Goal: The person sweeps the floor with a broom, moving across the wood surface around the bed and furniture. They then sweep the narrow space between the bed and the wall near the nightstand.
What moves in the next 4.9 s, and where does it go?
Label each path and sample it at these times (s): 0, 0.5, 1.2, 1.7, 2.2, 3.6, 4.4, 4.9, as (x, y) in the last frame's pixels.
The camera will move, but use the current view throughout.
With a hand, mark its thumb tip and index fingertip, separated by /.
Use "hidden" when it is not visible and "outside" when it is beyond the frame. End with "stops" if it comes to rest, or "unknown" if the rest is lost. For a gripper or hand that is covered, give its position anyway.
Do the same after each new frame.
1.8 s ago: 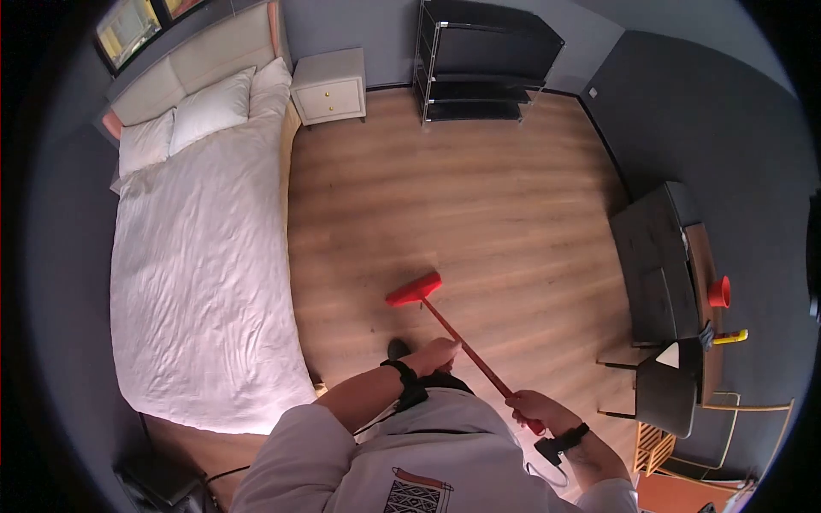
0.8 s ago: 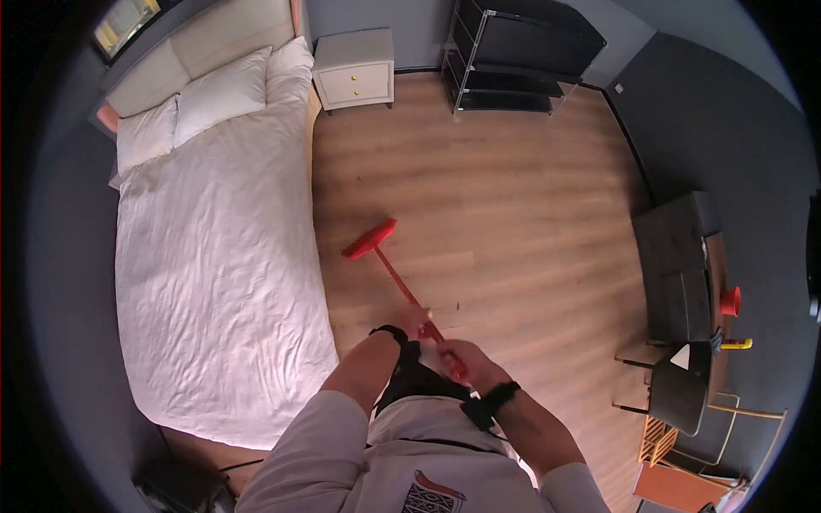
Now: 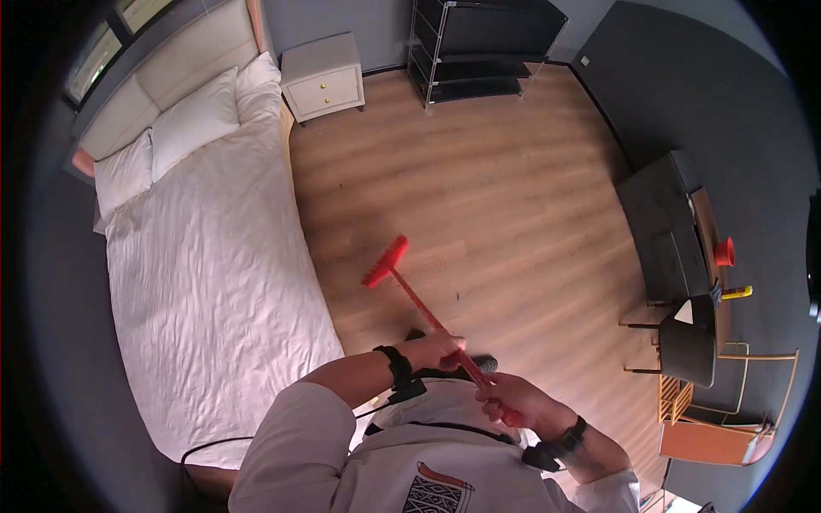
red broom: (418, 303) (363, 304) (400, 334) (405, 344) (518, 350) (496, 428) (442, 450) (430, 460)
left hand: (465, 347)/(460, 353) (413, 329)/(412, 331) (449, 362)/(443, 368) (454, 353)/(455, 359) (539, 372)/(538, 375) (514, 442)/(511, 447) (476, 458)/(472, 462) (467, 454)/(469, 462)
right hand: (480, 391)/(482, 387) (430, 355)/(429, 359) (474, 405)/(474, 404) (483, 377)/(483, 381) (572, 395)/(570, 397) (529, 483)/(533, 484) (494, 500)/(494, 496) (499, 497)/(501, 494)

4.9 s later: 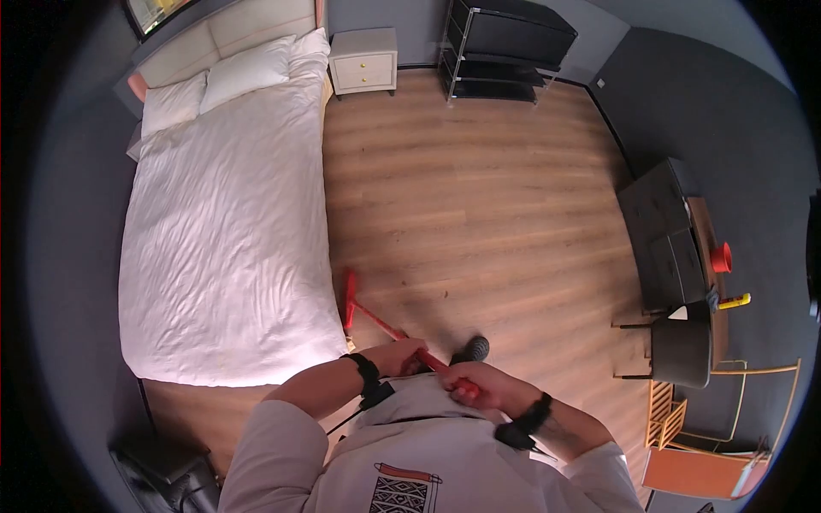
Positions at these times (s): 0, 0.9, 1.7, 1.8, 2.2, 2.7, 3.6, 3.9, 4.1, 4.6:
red broom: (382, 324) (546, 321) (544, 317) (546, 331) (535, 358) (520, 344) (591, 332) (600, 329) (609, 322) (600, 358)
left hand: (426, 350)/(426, 359) (563, 344)/(561, 348) (551, 354)/(549, 358) (553, 363)/(550, 368) (548, 391)/(541, 397) (532, 383)/(526, 384) (586, 369)/(583, 372) (600, 368)/(599, 371) (617, 369)/(616, 371) (624, 414)/(619, 415)
right hand: (450, 378)/(453, 377) (605, 358)/(606, 359) (580, 377)/(579, 376) (580, 387)/(580, 385) (572, 422)/(577, 423) (546, 412)/(547, 415) (592, 387)/(588, 394) (619, 353)/(610, 360) (602, 339)/(597, 345) (575, 394)/(577, 394)

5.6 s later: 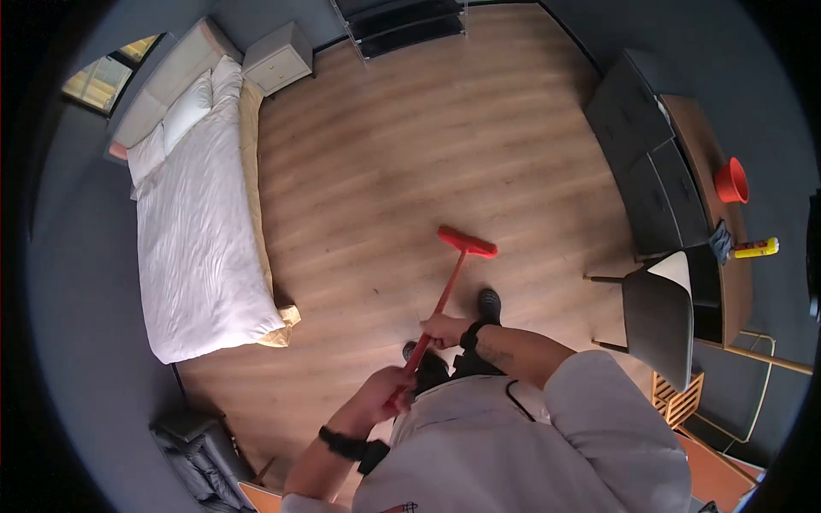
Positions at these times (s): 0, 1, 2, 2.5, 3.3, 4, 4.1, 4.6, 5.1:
red broom: (448, 291) (537, 243) (560, 287) (635, 220) (623, 216) (536, 291) (538, 292) (604, 277) (578, 295)
left hand: (415, 381)/(410, 375) (514, 306)/(507, 302) (531, 391)/(525, 376) (629, 267)/(621, 261) (619, 255)/(614, 256) (527, 390)/(516, 369) (530, 397)/(519, 373) (591, 358)/(583, 337) (576, 385)/(565, 363)
right hand: (419, 327)/(426, 335) (499, 290)/(498, 290) (514, 316)/(520, 327) (589, 245)/(589, 250) (589, 258)/(586, 256) (499, 336)/(496, 342) (501, 337)/(498, 342) (559, 315)/(559, 316) (529, 340)/(526, 341)

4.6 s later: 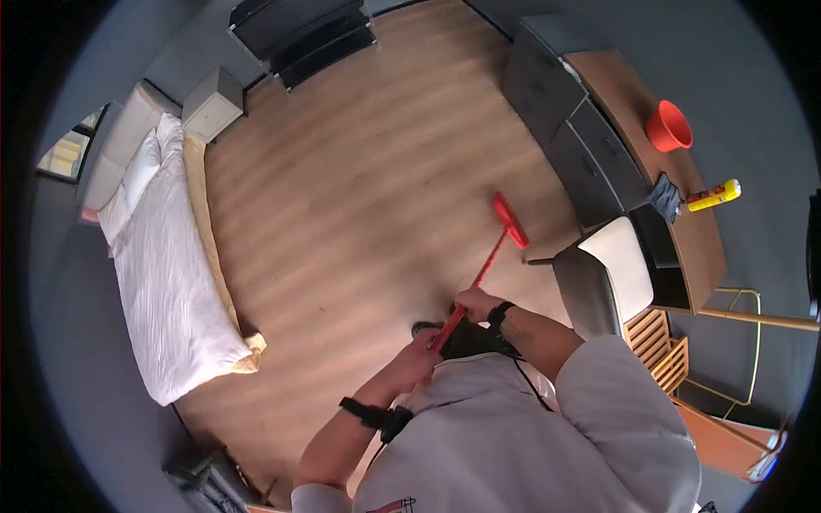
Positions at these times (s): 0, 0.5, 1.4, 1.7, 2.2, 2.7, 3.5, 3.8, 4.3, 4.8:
red broom: (485, 268) (454, 292) (435, 326) (354, 350) (288, 384) (296, 367) (230, 339) (213, 325) (218, 353) (190, 363)
left hand: (441, 361)/(440, 338) (413, 390)/(410, 367) (379, 389)/(386, 377) (300, 417)/(304, 410) (269, 454)/(266, 445) (271, 437)/(264, 433) (199, 408)/(203, 406) (205, 393)/(198, 391) (203, 412)/(199, 413) (183, 428)/(186, 424)
right hand: (459, 312)/(459, 313) (422, 341)/(420, 343) (419, 335)/(422, 337) (344, 365)/(349, 368) (301, 391)/(305, 392) (311, 376)/(314, 376) (254, 373)/(257, 373) (242, 358)/(242, 356) (250, 390)/(250, 393) (224, 390)/(226, 390)

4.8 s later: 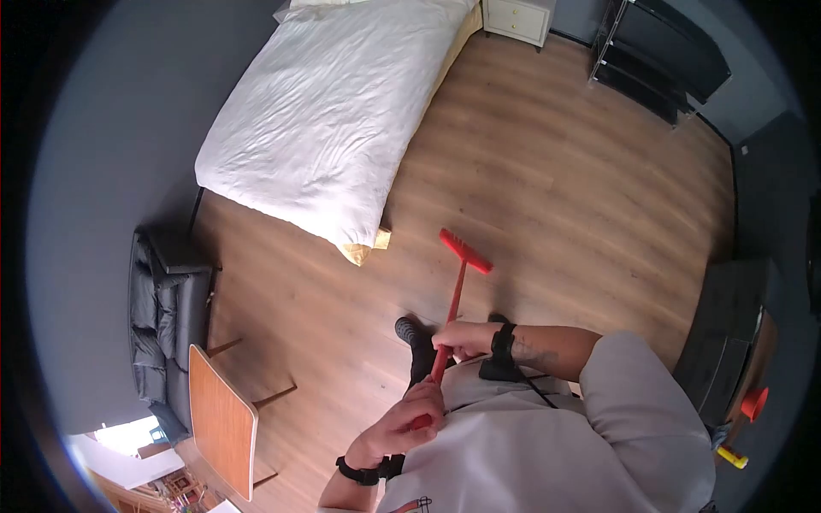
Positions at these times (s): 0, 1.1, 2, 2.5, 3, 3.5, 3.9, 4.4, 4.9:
red broom: (455, 298) (353, 328) (433, 435) (459, 440) (471, 455) (455, 455) (385, 409) (325, 312) (306, 339)
left hand: (439, 437)/(434, 424) (312, 436)/(301, 429) outside (377, 505)/(369, 501) outside (374, 497)/(366, 491) (311, 474)/(300, 468) (268, 373)/(269, 378) (295, 375)/(303, 370)
right hand: (438, 346)/(446, 350) (356, 355)/(360, 362) (401, 429)/(403, 430) (410, 428)/(407, 432) (414, 441)/(415, 445) (411, 430)/(409, 436) (360, 401)/(362, 402) (314, 348)/(313, 358) (309, 379)/(307, 389)

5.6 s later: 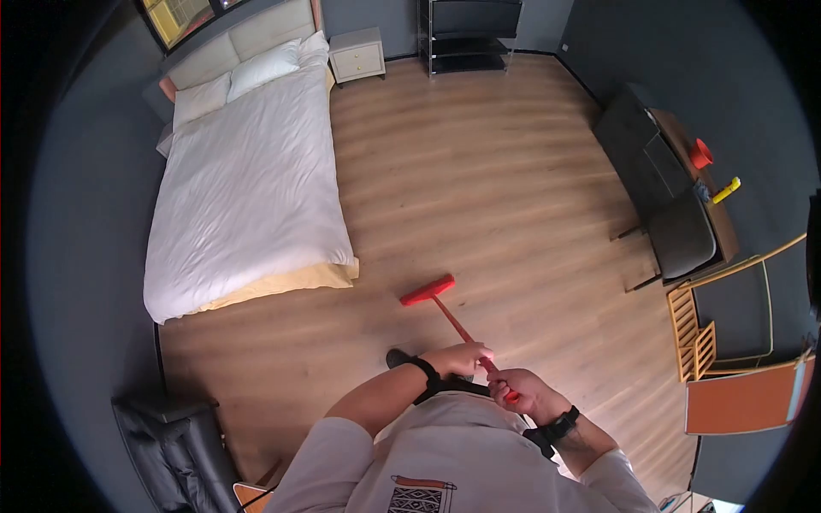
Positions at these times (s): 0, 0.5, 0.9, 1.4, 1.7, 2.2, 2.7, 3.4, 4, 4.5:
red broom: (455, 323) (424, 336) (461, 338) (503, 328) (504, 319) (522, 357) (549, 330) (525, 368) (362, 398) (229, 392)
left hand: (479, 372)/(487, 367) (460, 366)/(455, 360) (497, 370)/(495, 367) (532, 372)/(532, 368) (518, 365)/(521, 352) (522, 396)/(523, 391) (544, 379)/(548, 371) (499, 419)/(501, 409) (384, 425)/(388, 417) (273, 403)/(268, 398)
right hand: (489, 376)/(491, 380) (470, 367)/(472, 369) (510, 371)/(510, 371) (553, 382)/(554, 382) (534, 377)/(532, 378) (544, 403)/(548, 397) (545, 386)/(549, 388) (495, 415)/(494, 413) (349, 428)/(355, 431) (225, 427)/(229, 427)

